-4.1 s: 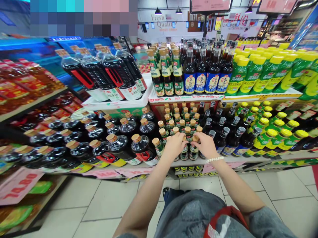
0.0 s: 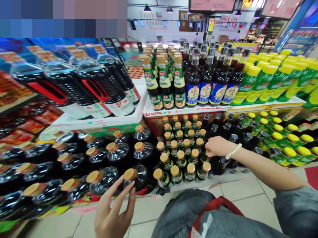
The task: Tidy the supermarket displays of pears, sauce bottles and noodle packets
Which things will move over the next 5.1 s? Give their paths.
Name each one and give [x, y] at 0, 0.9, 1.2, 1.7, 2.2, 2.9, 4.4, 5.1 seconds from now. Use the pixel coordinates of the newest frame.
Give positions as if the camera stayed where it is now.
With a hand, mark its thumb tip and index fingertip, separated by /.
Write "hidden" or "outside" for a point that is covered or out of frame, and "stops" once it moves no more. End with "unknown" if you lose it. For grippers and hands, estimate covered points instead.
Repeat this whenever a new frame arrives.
large soy sauce bottle with white label and red handle: [137, 180] [137, 180] [137, 180] [137, 180] [137, 180] [137, 180] [133, 194] [131, 187]
large soy sauce bottle with white label: [105, 182] [105, 182] [105, 182] [105, 182] [105, 182] [105, 182] [111, 188] [109, 186]
left hand: [133, 189]/[134, 182] [147, 191]/[150, 186] [137, 196]/[140, 190] [127, 198]/[128, 191] [104, 206]/[104, 201] [61, 220]/[60, 214] [88, 193]/[88, 179] [80, 196]/[87, 179]
right hand: [208, 152]/[211, 153] [197, 147]/[200, 142] [199, 147]/[200, 142] [184, 145]/[187, 140] [184, 146]/[188, 142] [154, 151]/[159, 145] [106, 192]/[126, 183] [108, 185]/[126, 175]

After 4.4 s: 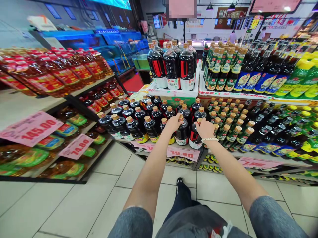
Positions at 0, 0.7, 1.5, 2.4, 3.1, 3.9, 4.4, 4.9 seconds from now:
large soy sauce bottle with white label and red handle: [197, 136] [194, 133] [189, 130] [194, 132] [196, 132] [198, 132] [197, 132] [195, 131]
left hand: [183, 122]/[182, 116] [179, 123]/[180, 117] [160, 115]/[160, 113] [176, 106]/[176, 103] [204, 108]/[204, 104] [200, 100]/[199, 98] [200, 101]/[200, 101] [168, 92]/[171, 89]
right hand: [196, 122]/[202, 122] [193, 121]/[200, 120] [185, 115]/[192, 113] [193, 119]/[198, 117] [195, 119]/[200, 117] stops

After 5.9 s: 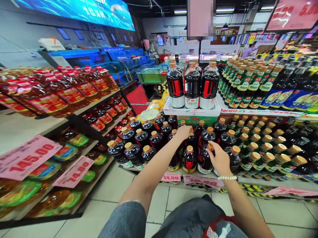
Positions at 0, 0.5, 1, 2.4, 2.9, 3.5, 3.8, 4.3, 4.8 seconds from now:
large soy sauce bottle with white label: [206, 159] [206, 158] [205, 158] [211, 154] stops
large soy sauce bottle with yellow label: [189, 159] [188, 161] [186, 162] hidden [179, 155] [179, 155] [179, 155] hidden hidden
left hand: [193, 134]/[192, 129] [195, 151]/[190, 149] [191, 159]/[190, 148] [172, 147]/[171, 140] [118, 144]/[122, 139] [127, 167]/[129, 169] [146, 172]/[144, 171] [145, 170]/[145, 170] [148, 170]/[147, 167]
right hand: [208, 148]/[208, 142] [207, 148]/[208, 141] [206, 149]/[208, 141] [182, 147]/[185, 147] [162, 142]/[167, 137] [135, 160]/[140, 148] [136, 152]/[142, 142] [150, 136]/[160, 131] [142, 139]/[150, 134]

